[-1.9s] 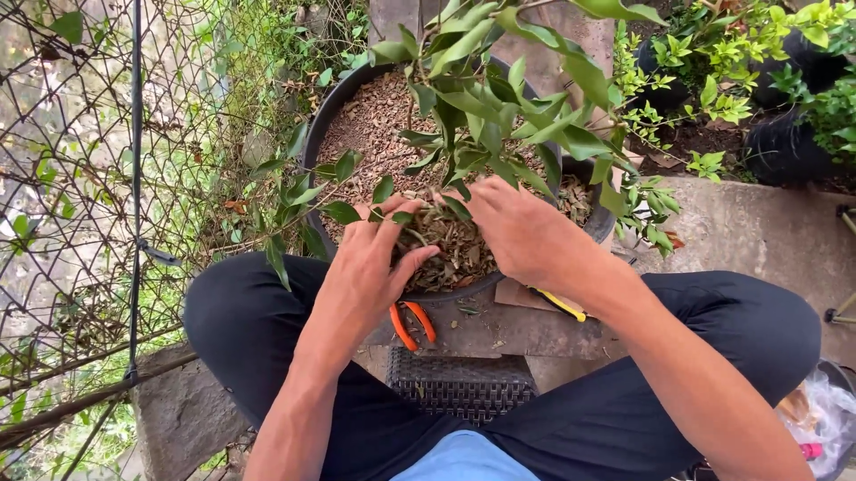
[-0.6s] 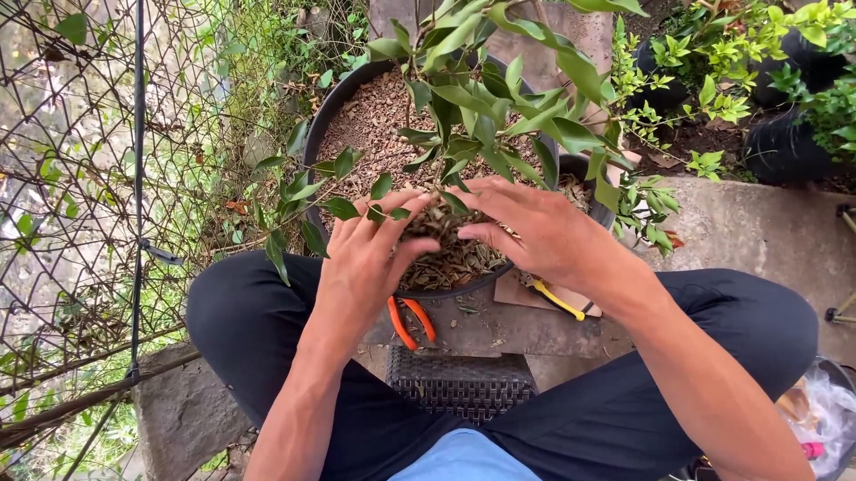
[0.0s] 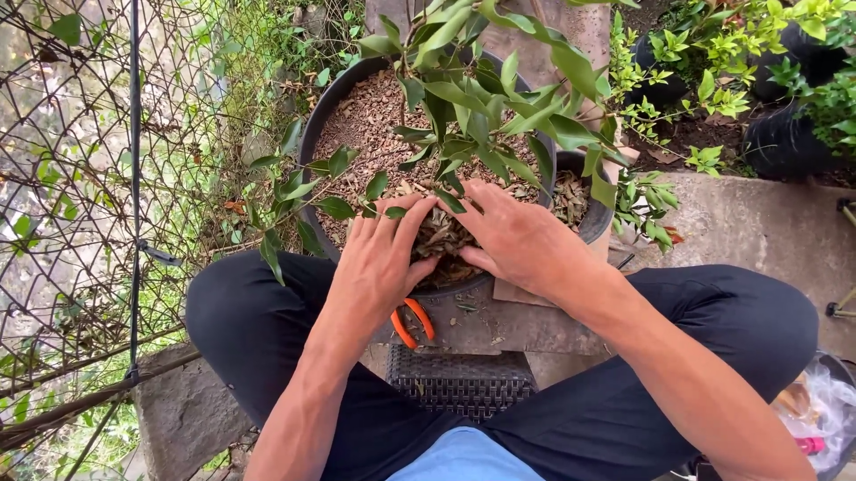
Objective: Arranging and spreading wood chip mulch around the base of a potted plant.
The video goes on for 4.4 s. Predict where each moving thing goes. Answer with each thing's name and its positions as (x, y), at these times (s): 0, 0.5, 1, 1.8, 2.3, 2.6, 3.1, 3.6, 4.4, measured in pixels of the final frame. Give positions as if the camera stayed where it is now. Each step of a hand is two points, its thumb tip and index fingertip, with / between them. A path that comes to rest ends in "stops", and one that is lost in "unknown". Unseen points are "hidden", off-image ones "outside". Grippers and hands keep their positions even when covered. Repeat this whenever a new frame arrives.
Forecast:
left hand: (433, 262)/(431, 202) (415, 240)/(415, 215) (419, 234)/(414, 214) (417, 242)/(411, 212) (433, 253)/(432, 215) (433, 249)/(422, 205) (428, 241)/(424, 209) (429, 245)/(426, 211) (430, 247)/(427, 215)
right hand: (458, 254)/(451, 206) (463, 232)/(465, 214) (456, 217)/(463, 213) (448, 229)/(459, 222) (450, 227)/(463, 220) (458, 220)/(466, 210) (466, 218)/(468, 205) (461, 216)/(468, 211) (495, 197)/(495, 205)

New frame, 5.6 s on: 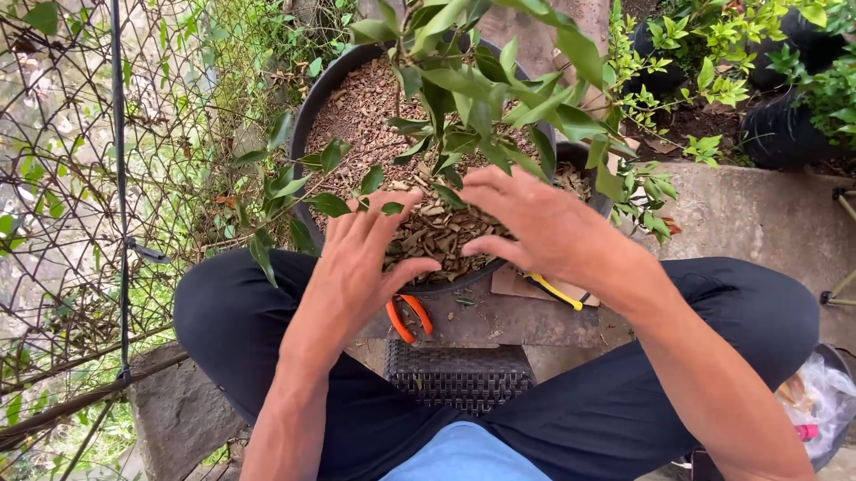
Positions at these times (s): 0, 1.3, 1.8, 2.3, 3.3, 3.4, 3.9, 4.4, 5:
clump of dry leaf and wood chip mulch: (441, 235) (436, 236) (435, 226) (434, 234) (422, 239) (426, 241) (428, 239) (443, 242) (457, 236)
left hand: (437, 268)/(418, 194) (440, 266)/(422, 189) (408, 237)/(419, 205) (418, 233)/(421, 212) (416, 268)/(393, 222) (420, 256)/(412, 214) (416, 250)/(417, 216) (419, 248)/(418, 214) (429, 253)/(419, 197)
right hand: (464, 252)/(460, 192) (457, 261)/(447, 196) (456, 233)/(453, 205) (448, 236)/(451, 202) (441, 236)/(451, 216) (443, 231)/(446, 222) (444, 235)/(442, 225) (473, 211)/(461, 212) (548, 174)/(549, 163)

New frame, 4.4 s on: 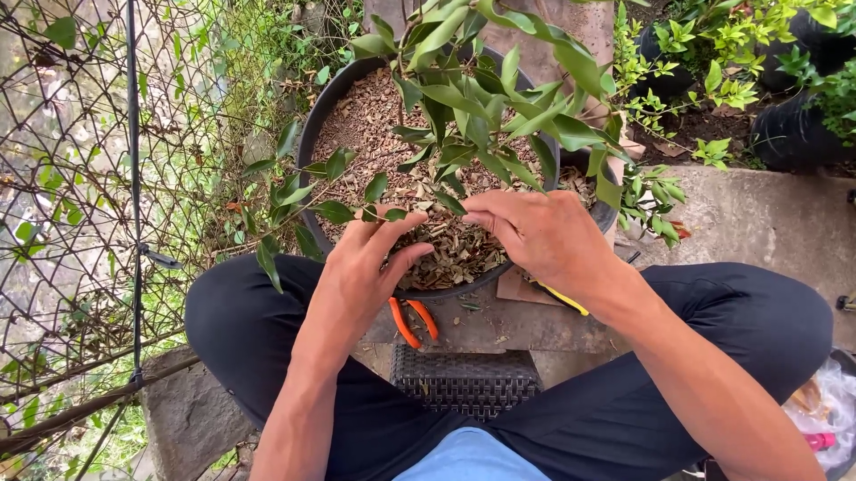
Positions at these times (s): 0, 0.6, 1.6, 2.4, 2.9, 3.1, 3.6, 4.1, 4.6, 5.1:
clump of dry leaf and wood chip mulch: (447, 246) (461, 240) (436, 238) (431, 245) (433, 239) (437, 242) (434, 235) (433, 229) stops
left hand: (423, 252)/(422, 219) (433, 257)/(423, 202) (437, 259)/(414, 192) (428, 270)/(416, 199) (412, 272)/(385, 191) (418, 267)/(390, 205) (402, 241)/(419, 215) (398, 233)/(415, 209) (431, 245)/(423, 200) (408, 237)/(417, 217)
right hand: (476, 215)/(464, 216) (551, 179)/(552, 167) (477, 217)/(450, 190) (459, 271)/(426, 213) (463, 244)/(467, 175) (471, 268)/(468, 201) (465, 231)/(459, 212) (452, 229)/(454, 212) (449, 239)/(451, 206) (454, 228)/(461, 229)

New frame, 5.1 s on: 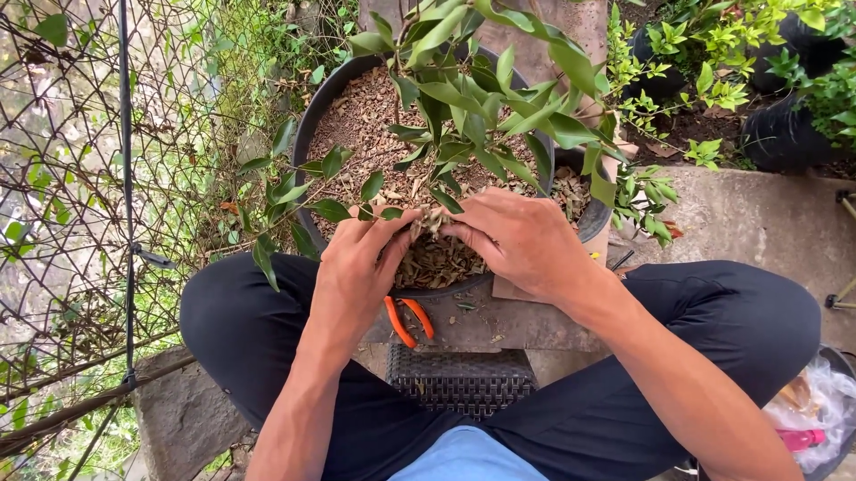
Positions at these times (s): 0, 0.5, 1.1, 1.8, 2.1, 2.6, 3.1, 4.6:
clump of dry leaf and wood chip mulch: (429, 224) (426, 234) (427, 236) (432, 242) (427, 238) (422, 230) (425, 244) (430, 228)
left hand: (405, 235)/(414, 215) (416, 239)/(411, 214) (397, 232)/(398, 222) (387, 231)/(379, 215) (412, 268)/(384, 229) (431, 274)/(404, 200) (411, 257)/(418, 217) (418, 233)/(416, 213)
right hand: (450, 226)/(457, 227) (437, 237)/(447, 222) (450, 228)/(457, 223) (467, 213)/(467, 196) (460, 253)/(460, 205) (442, 244)/(439, 188) (449, 242)/(428, 219) (447, 235)/(447, 204)

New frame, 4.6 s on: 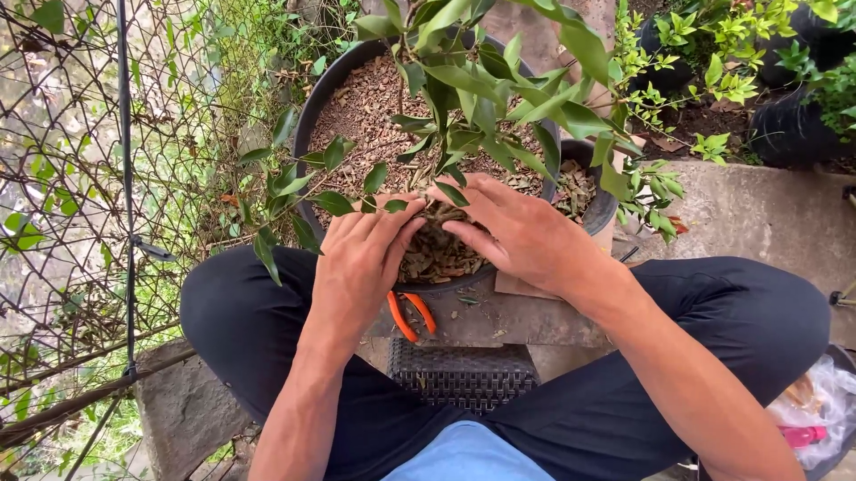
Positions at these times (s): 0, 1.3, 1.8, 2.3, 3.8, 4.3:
clump of dry leaf and wood chip mulch: (435, 222) (438, 232) (442, 235) (453, 234) stops
left hand: (422, 226)/(420, 206) (413, 230)/(419, 218) (414, 229)/(414, 217) (417, 233)/(416, 216) (420, 235)/(416, 215) (440, 247)/(428, 194)
right hand: (451, 229)/(451, 197) (455, 216)/(468, 204) (462, 214)/(463, 202) (453, 229)/(461, 202) (482, 198)/(475, 191) (607, 180)/(596, 174)

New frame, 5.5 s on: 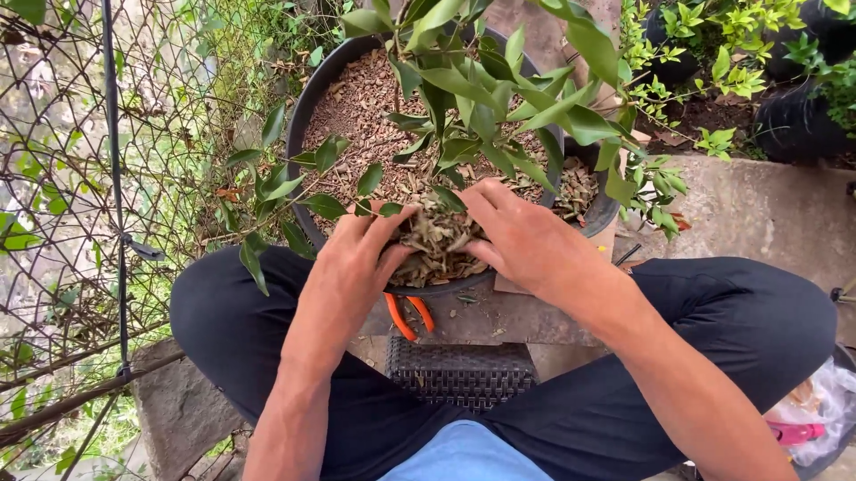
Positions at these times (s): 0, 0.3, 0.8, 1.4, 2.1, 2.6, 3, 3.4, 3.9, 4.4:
left hand: (409, 253)/(411, 204) (421, 251)/(420, 198) (419, 274)/(381, 219) (403, 239)/(410, 207) (430, 248)/(424, 189) (410, 232)/(413, 206) (411, 229)/(414, 216) (408, 239)/(400, 208) (412, 249)/(387, 232) (416, 232)/(419, 198)
right hand: (470, 250)/(459, 201) (463, 234)/(459, 202) (461, 271)/(461, 192) (449, 234)/(448, 197) (460, 251)/(437, 184) (454, 225)/(453, 206) (456, 220)/(468, 213) (451, 220)/(467, 208) (445, 233)/(464, 207) (470, 207)/(460, 202)

